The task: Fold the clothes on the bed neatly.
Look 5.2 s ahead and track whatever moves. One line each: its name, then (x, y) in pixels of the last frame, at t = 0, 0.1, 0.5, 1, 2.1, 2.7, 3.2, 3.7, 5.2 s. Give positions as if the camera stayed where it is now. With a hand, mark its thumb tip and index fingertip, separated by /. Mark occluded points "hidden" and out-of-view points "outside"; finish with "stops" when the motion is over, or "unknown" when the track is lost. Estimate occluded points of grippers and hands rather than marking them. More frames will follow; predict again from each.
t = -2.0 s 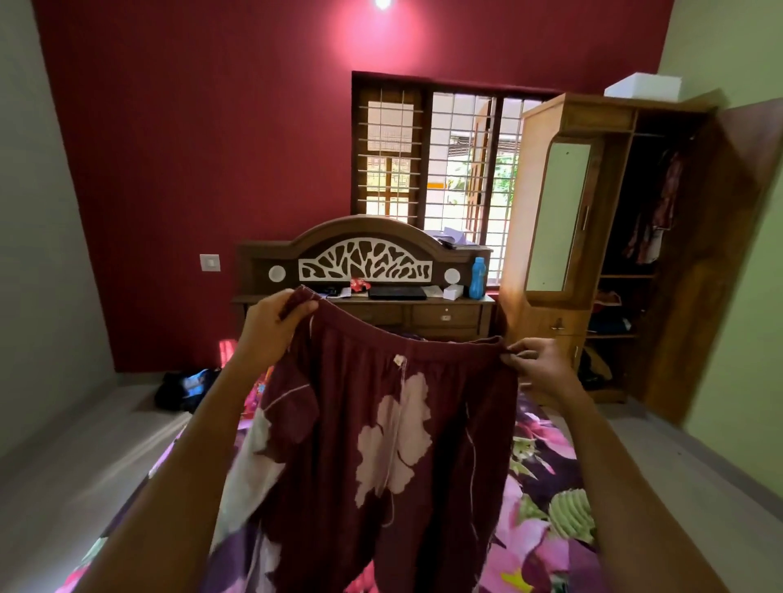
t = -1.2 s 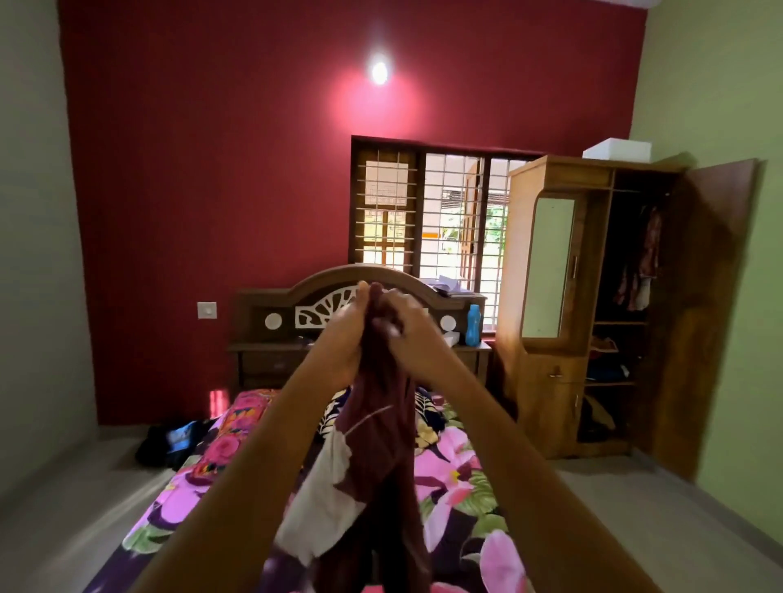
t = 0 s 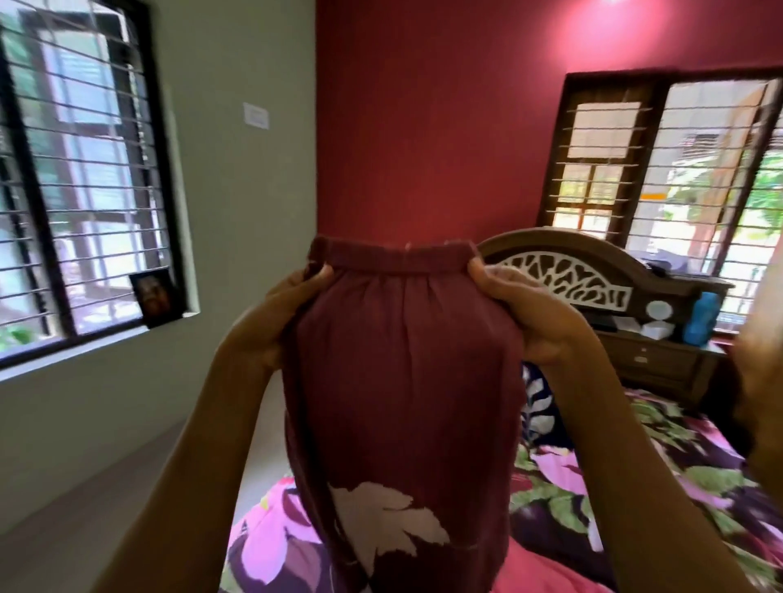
maroon floral pants: (401, 416) (378, 395) (337, 422) (358, 330) outside outside outside outside outside
left hand: (341, 271)/(365, 276) (311, 256)/(337, 256) (307, 309)/(315, 305) (316, 300)/(317, 296) outside outside outside outside outside
right hand: (458, 266)/(445, 291) (447, 246)/(421, 261) (388, 297)/(391, 299) (401, 295)/(395, 297) outside outside outside outside outside

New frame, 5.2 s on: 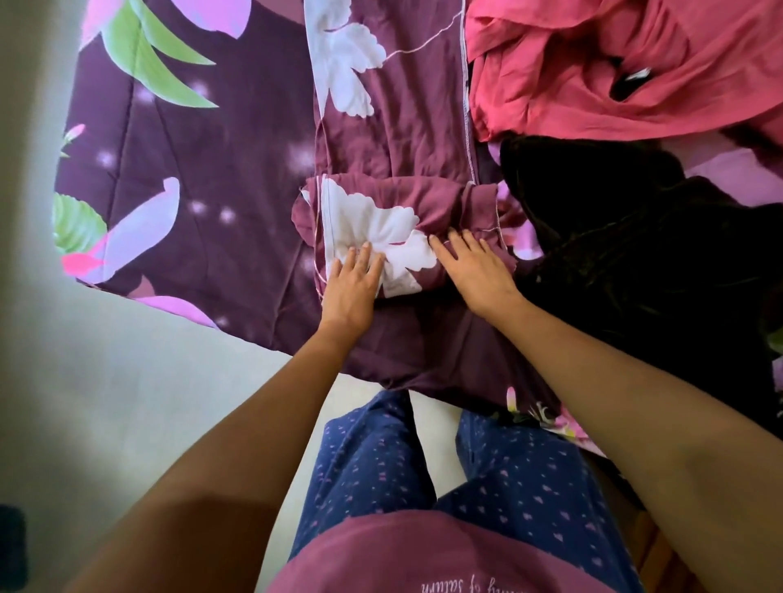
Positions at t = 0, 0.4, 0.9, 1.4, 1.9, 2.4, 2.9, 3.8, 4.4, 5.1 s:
maroon floral pants: (401, 190) (399, 253) (399, 221) (397, 215) (408, 305) (398, 285) (406, 324) (758, 427) outside outside
left hand: (358, 282)/(377, 246) (354, 370)/(381, 359) (379, 255)/(377, 230) (355, 300)/(375, 258) (342, 253)/(351, 241) (392, 326)/(361, 336) (385, 314)/(328, 303) (753, 335)/(761, 296) outside outside
right hand: (465, 267)/(437, 225) (471, 348)/(477, 350) (456, 263)/(443, 222) (469, 275)/(431, 239) (479, 261)/(455, 259) (389, 259)/(399, 221) (408, 295)/(416, 239) (766, 380)/outside outside outside

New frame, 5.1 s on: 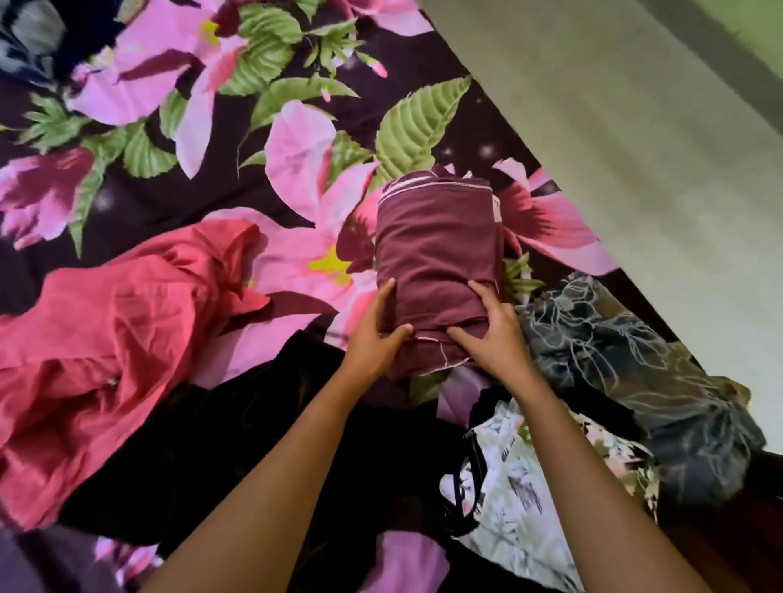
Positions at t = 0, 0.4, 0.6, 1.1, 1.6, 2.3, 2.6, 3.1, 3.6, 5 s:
maroon floral pants: (437, 269) (421, 273) stops
dark brown corduroy top: (251, 446) (251, 446) (251, 446) (251, 446) (232, 489) outside outside hidden hidden hidden
left hand: (407, 328)/(392, 283) (329, 430)/(333, 412) (253, 508)/(256, 491) outside/(188, 586) outside unknown
right hand: (448, 328)/(468, 279) (399, 440)/(407, 412) (317, 503)/(323, 472) outside/(254, 561) (262, 570)/(269, 544) outside unknown

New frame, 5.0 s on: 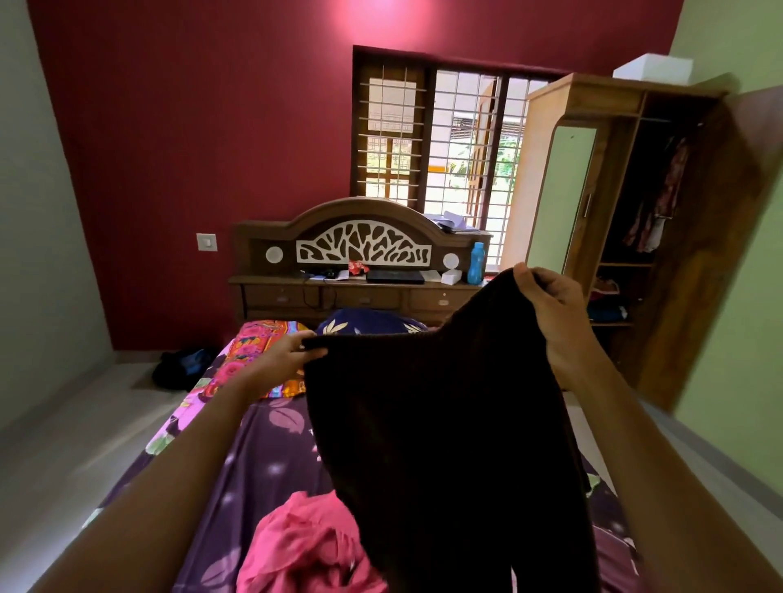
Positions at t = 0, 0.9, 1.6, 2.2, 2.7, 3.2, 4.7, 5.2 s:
dark brown corduroy top: (453, 440) (397, 438) (448, 431) (460, 416) (437, 444) (461, 446) hidden (428, 401)
left hand: (325, 353)/(331, 349) (418, 320)/(417, 317) (430, 297)/(440, 292) (428, 342)/(437, 339) (456, 329)/(458, 336) (408, 405)/(406, 378) unknown
right hand: (510, 265)/(497, 274) (424, 306)/(423, 303) (499, 319)/(511, 295) (498, 275)/(494, 274) (487, 327)/(480, 318) (514, 290)/(505, 280) unknown

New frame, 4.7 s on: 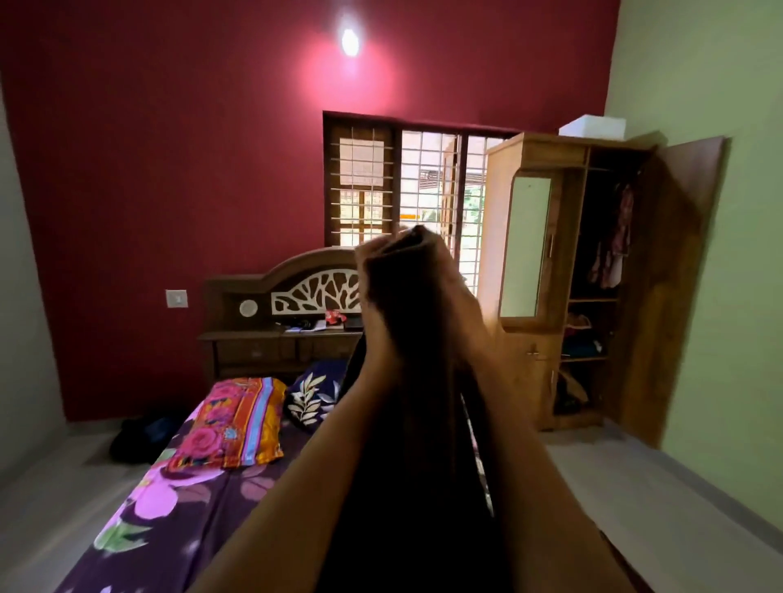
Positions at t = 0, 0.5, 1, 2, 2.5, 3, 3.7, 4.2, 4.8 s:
dark brown corduroy top: hidden (405, 475) (372, 508) (353, 503) (397, 489) (400, 501) (364, 532) (145, 538) (50, 459)

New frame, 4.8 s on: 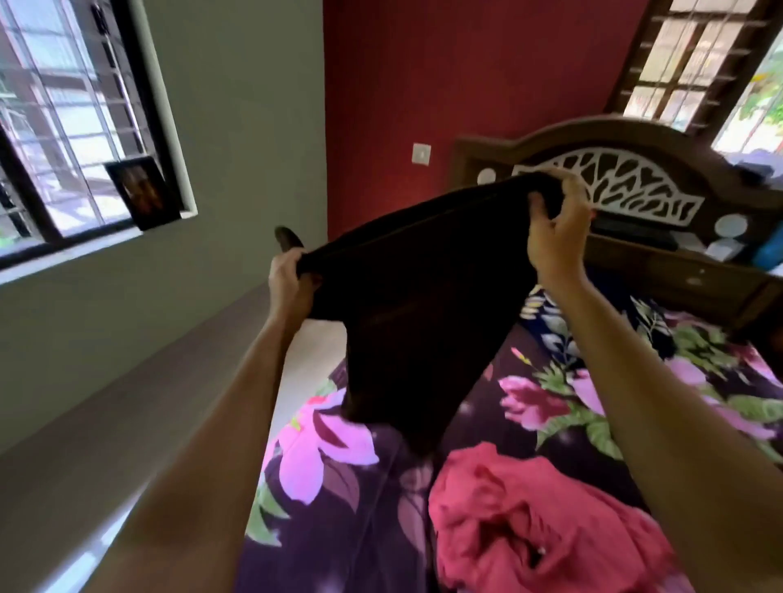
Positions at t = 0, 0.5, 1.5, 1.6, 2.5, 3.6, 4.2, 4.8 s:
dark brown corduroy top: (422, 306) (372, 522) (399, 584) (401, 582) outside outside outside outside
left hand: (306, 275)/(315, 268) (267, 547)/(279, 523) outside outside outside outside outside outside
right hand: (535, 193)/(530, 175) outside outside outside outside outside outside outside

